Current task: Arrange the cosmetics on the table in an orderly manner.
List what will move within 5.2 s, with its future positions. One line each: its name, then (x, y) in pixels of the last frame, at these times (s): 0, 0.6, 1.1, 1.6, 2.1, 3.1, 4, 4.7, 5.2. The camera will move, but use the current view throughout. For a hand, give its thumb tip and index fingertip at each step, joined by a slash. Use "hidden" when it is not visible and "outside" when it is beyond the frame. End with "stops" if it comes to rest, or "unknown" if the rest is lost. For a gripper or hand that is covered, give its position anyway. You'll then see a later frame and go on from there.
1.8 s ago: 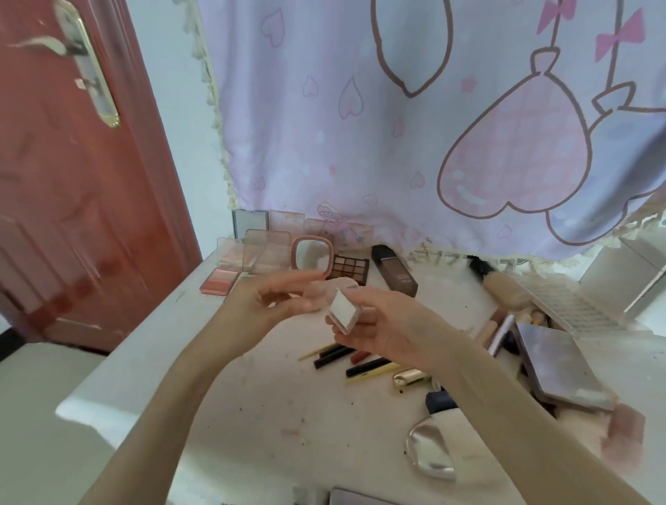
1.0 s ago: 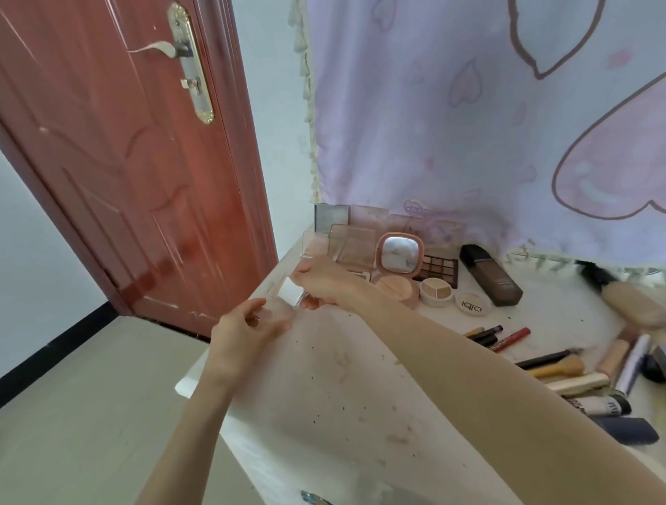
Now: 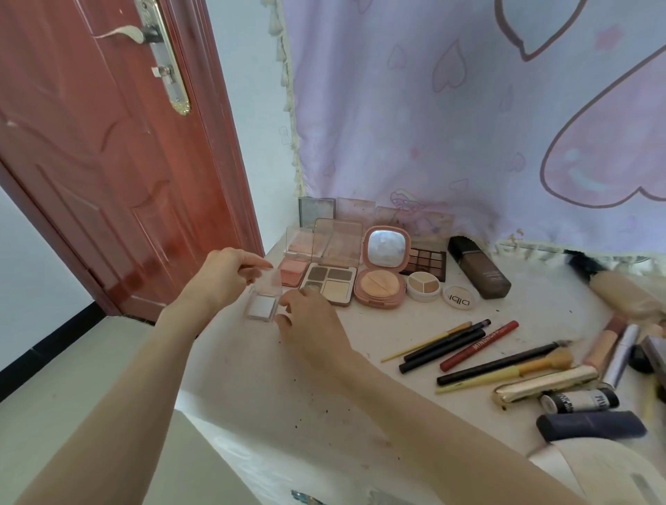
silver rectangular mirrored powder compact: outside outside outside outside (660, 371) (571, 301) (388, 303) (321, 318) (320, 328)
left hand: (245, 267)/(268, 265) (261, 265)/(271, 263) (263, 266)/(262, 250) (445, 342)/(434, 301) (602, 392)/(608, 349) (599, 308)/(581, 292) (401, 304)/(430, 283) (309, 273)/(334, 274) (318, 273)/(338, 277)
right hand: (283, 309)/(282, 304) (264, 332)/(268, 327) (273, 333)/(272, 310) (499, 330)/(491, 297) (656, 393)/outside (652, 291)/(597, 291) (409, 286)/(399, 280) (331, 354)/(340, 303) (339, 359)/(352, 328)

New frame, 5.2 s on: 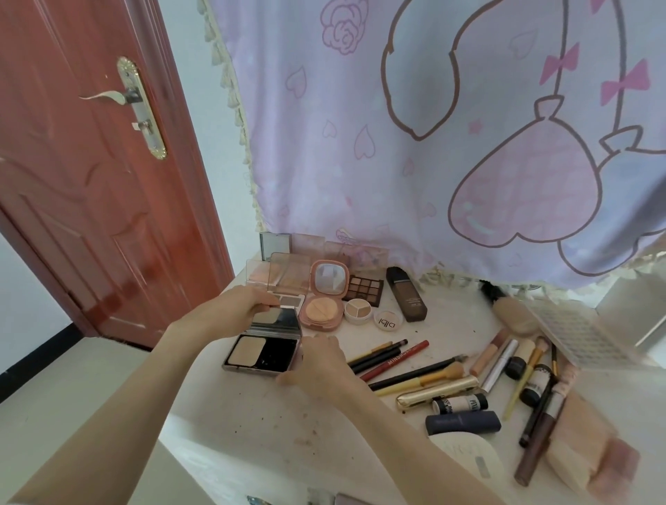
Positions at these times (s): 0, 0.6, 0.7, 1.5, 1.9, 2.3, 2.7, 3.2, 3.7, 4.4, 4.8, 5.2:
peach cosmetic tube: (578, 439) (578, 439) (578, 439) (578, 439) (578, 439) (578, 439) (578, 439) (581, 437) (586, 395) (543, 364) (458, 356) (416, 355)
small peach tube cap: hidden hidden hidden hidden hidden hidden hidden hidden hidden (482, 366) (407, 355) (375, 358)
left hand: (264, 302)/(283, 304) (278, 300)/(287, 299) (275, 302)/(282, 301) (301, 338)/(304, 317) (428, 370)/(439, 348) (447, 375)/(463, 358) (455, 378)/(461, 356) (452, 378)/(459, 355) (453, 379)/(460, 355) (480, 380)/(472, 330) (424, 345)/(413, 358) (384, 374)/(388, 346)
right hand: (278, 374)/(294, 348) (284, 359)/(300, 330) (285, 359)/(302, 329) (355, 351)/(352, 328) (519, 355)/(510, 339) (560, 406)/(571, 387) (593, 395)/(587, 393) (540, 412)/(576, 380) (562, 402)/(574, 352) (542, 346)/(538, 339) (455, 334)/(452, 337) (414, 334)/(411, 345)

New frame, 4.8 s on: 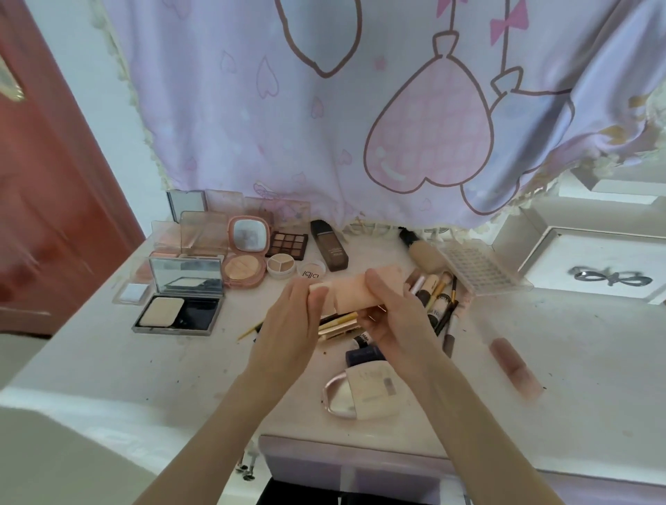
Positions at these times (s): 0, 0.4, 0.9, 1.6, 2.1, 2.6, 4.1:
peach cosmetic tube: (359, 291) (322, 295) (299, 285) (263, 296) stops
small peach tube cap: (318, 299) (289, 306) (227, 291) (216, 308) (232, 303) stops
white oval bottle: (375, 389) (375, 389) (375, 389) (375, 389) (375, 389) (375, 389) (359, 361)
shiny rounded bottle cap: (339, 396) (339, 396) (339, 396) (339, 396) (339, 396) (339, 396) (331, 347)
left hand: (329, 285)/(324, 301) (297, 319)/(299, 292) (231, 288)/(227, 273) (220, 304)/(207, 290) (232, 293)/(227, 283) (217, 305)/(224, 290) (340, 352)/(341, 339)
right hand: (364, 274)/(363, 278) (327, 279)/(324, 289) (305, 275)/(306, 280) (264, 284)/(277, 275) (268, 285)/(280, 275) (276, 285)/(283, 277) (332, 398)/(330, 361)

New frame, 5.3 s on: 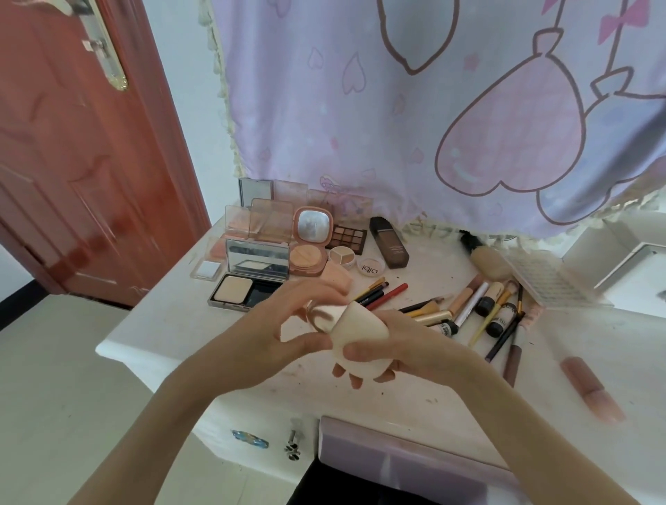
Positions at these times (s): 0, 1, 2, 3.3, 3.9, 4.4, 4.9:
white oval bottle: (361, 340) (288, 344) (188, 269) stops
shiny rounded bottle cap: (324, 317) (250, 328) (155, 297) (176, 291) stops
brown square foundation bottle: (391, 247) (391, 247) (391, 247) (391, 247) (391, 247) (395, 239) (439, 249)
black square bottle cap: (380, 225) (380, 225) (380, 225) (380, 225) (380, 225) (380, 224) (395, 205)
left hand: (336, 337)/(353, 301) (263, 323)/(256, 333) (164, 304)/(142, 311) (196, 311)/(152, 301) (340, 283)/(338, 254) (366, 246)/(360, 217) (433, 198)/(418, 190)
right hand: (336, 351)/(330, 337) (273, 353)/(277, 331) (188, 272)/(200, 257) (212, 272)/(210, 254) (376, 242)/(381, 234) (391, 244)/(398, 248) (433, 228)/(405, 257)

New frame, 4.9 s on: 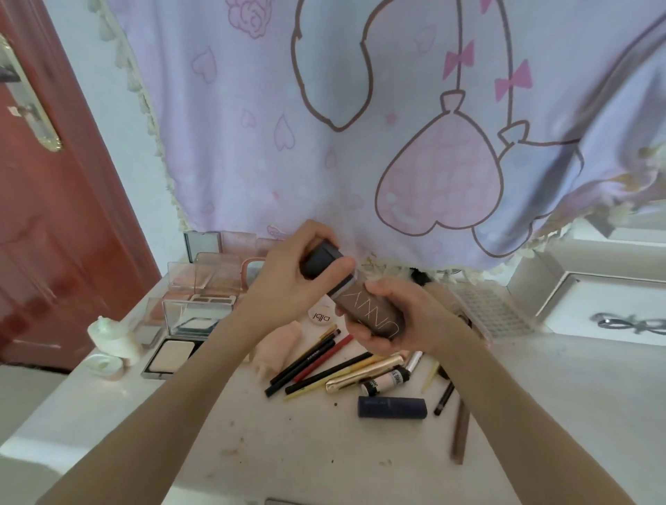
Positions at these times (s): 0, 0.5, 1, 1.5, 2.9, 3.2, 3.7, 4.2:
brown square foundation bottle: (366, 306) (350, 315) (333, 333) (339, 346) (131, 393) (99, 390) (78, 393) (79, 393)
black square bottle cap: (323, 262) (317, 267) (300, 287) (245, 279) (60, 413) (62, 410) (61, 407) (52, 413)
left hand: (352, 257)/(341, 247) (341, 258)/(323, 270) (318, 275)/(305, 296) (239, 251)/(231, 282) (72, 414)/(39, 408) (59, 410)/(44, 400) (46, 411)/(52, 393) (185, 410)/(187, 377)
right hand: (356, 286)/(338, 314) (324, 334)/(343, 338) (304, 345)/(318, 348) (309, 351)/(318, 348) (126, 404)/(129, 377) (86, 410)/(109, 384) (84, 408)/(94, 374) (224, 384)/(226, 340)

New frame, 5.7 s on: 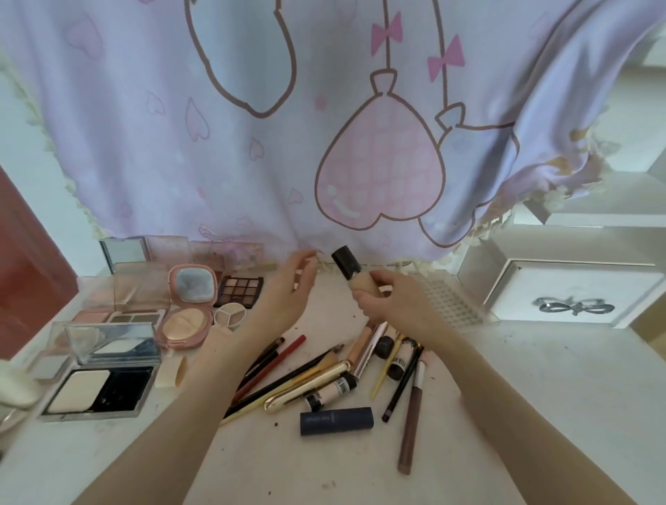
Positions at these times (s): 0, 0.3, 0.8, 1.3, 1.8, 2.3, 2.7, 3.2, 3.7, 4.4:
beige foundation bottle with black top: (364, 285) (339, 342) (272, 414) (248, 454) (251, 453) (255, 451) (243, 463) (102, 469) (39, 450) (19, 449)
left hand: (316, 262)/(320, 248) (305, 288)/(307, 303) (245, 332)/(236, 376) (232, 391)/(224, 411) (227, 384)/(226, 402) (226, 394)/(228, 414) (194, 453)/(218, 438) (63, 431)/(79, 423) outside/(12, 370) outside/(2, 359)
right hand: (352, 289)/(356, 276) (329, 316)/(305, 333) (244, 442)/(258, 413) (219, 480)/(234, 452) (219, 481)/(235, 446) (226, 468)/(239, 446) (217, 481)/(222, 445) (85, 487)/(92, 443) (20, 473)/(37, 431) (27, 453)/(42, 423)

